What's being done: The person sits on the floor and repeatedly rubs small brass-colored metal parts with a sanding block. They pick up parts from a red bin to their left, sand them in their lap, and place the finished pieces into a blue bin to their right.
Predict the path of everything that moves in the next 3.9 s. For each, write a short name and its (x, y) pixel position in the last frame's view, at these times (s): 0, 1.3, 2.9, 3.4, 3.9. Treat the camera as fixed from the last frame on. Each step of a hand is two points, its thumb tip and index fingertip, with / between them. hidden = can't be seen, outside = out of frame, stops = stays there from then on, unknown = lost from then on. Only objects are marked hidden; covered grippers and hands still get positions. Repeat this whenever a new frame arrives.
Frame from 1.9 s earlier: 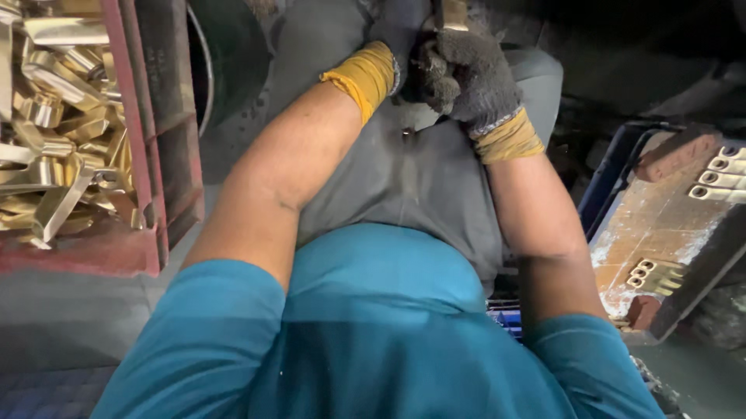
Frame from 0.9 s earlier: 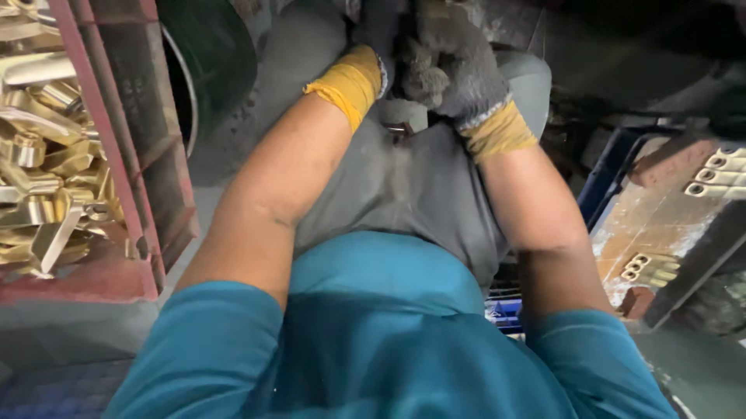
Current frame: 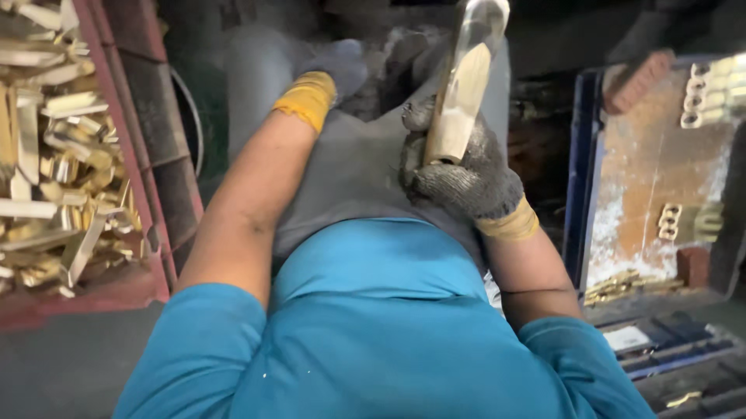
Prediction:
brass lever handle: (466, 81) (634, 98) hidden hidden hidden
reddish-brown polishing compound bar: (639, 81) (639, 81) (639, 81) (583, 63) (525, 45)
left hand: (357, 72)/(350, 66) (363, 63)/(337, 57) (366, 67)/(347, 58) (357, 55)/(335, 43) (369, 49)/(354, 40)
right hand: (418, 182)/(414, 121) (505, 161)/(534, 102) unknown

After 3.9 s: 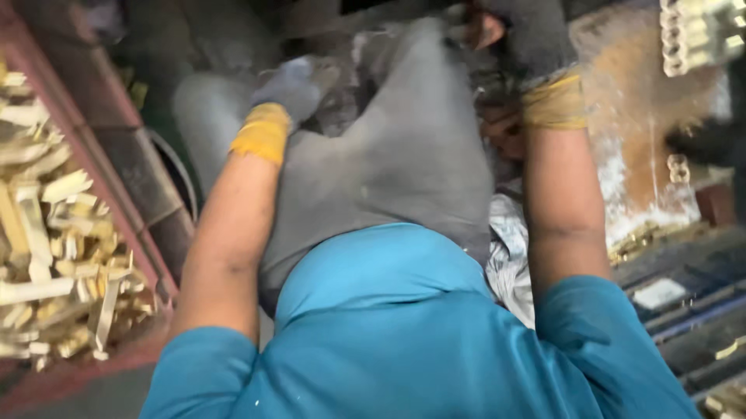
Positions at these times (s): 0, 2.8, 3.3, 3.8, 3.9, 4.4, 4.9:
brass lever handle: hidden hidden hidden (245, 113) (325, 103) (284, 100) (285, 77)
reddish-brown polishing compound bar: (490, 28) (551, 98) stops
right hand: outside (409, 103)/(432, 55) (412, 103)/(425, 59) (310, 202)/(289, 150) (293, 203)/(274, 157) (304, 139)/(286, 118) (282, 112)/(284, 88)

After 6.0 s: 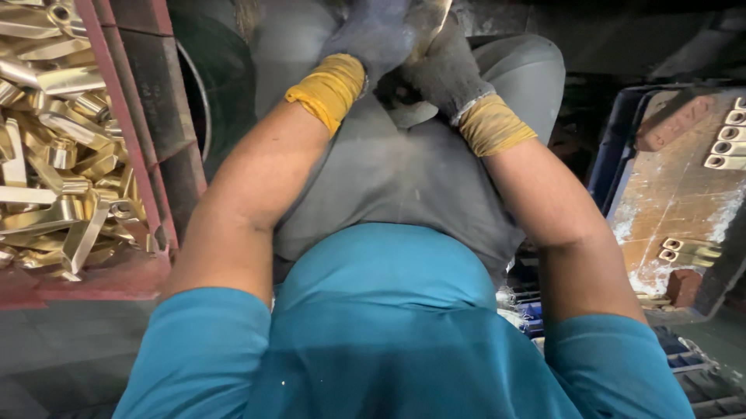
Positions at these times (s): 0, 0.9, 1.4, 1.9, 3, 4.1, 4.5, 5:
brass lever handle: (434, 19) (424, 21) (393, 7) hidden (433, 33) (414, 26) (423, 36) (429, 30)
left hand: (433, 18)/(422, 1) (399, 15)/(391, 18) unknown
right hand: (394, 52)/(396, 38) (392, 55)/(392, 39) (393, 50)/(404, 5) (386, 36)/(393, 34) (395, 57)/(407, 36) (387, 50)/(390, 36) (392, 57)/(395, 42) (385, 64)/(387, 44)

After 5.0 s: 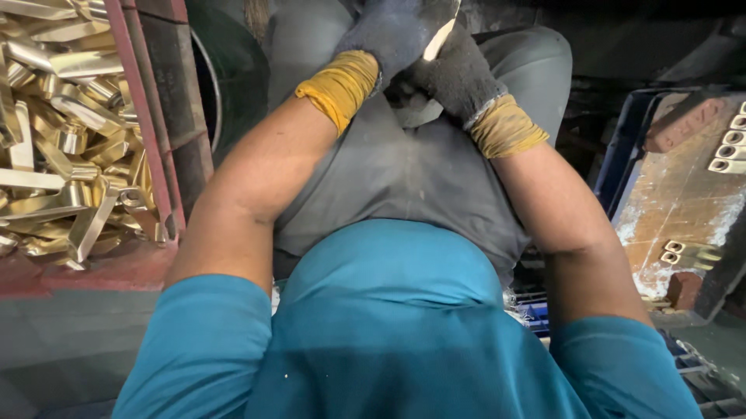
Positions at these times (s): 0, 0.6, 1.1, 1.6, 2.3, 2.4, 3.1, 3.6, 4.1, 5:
brass lever handle: (442, 31) (466, 26) (439, 49) (423, 22) (433, 19) (431, 16) (428, 22) (437, 14) (424, 16) (429, 24)
left hand: (452, 4)/(442, 5) (318, 33)/outside (411, 74)/(386, 30) (397, 13)/(395, 6) (396, 26)/(399, 13) (395, 27)/(399, 12) (390, 10)/outside (409, 12)/outside unknown
right hand: (397, 64)/(400, 44) (445, 45)/(471, 7) (425, 96)/(437, 46) (403, 80)/(403, 74) (430, 69)/(421, 55) (433, 68)/(421, 49) (407, 71)/(405, 44) (402, 58)/(410, 42) (409, 52)/(403, 47) (400, 68)/(389, 48)

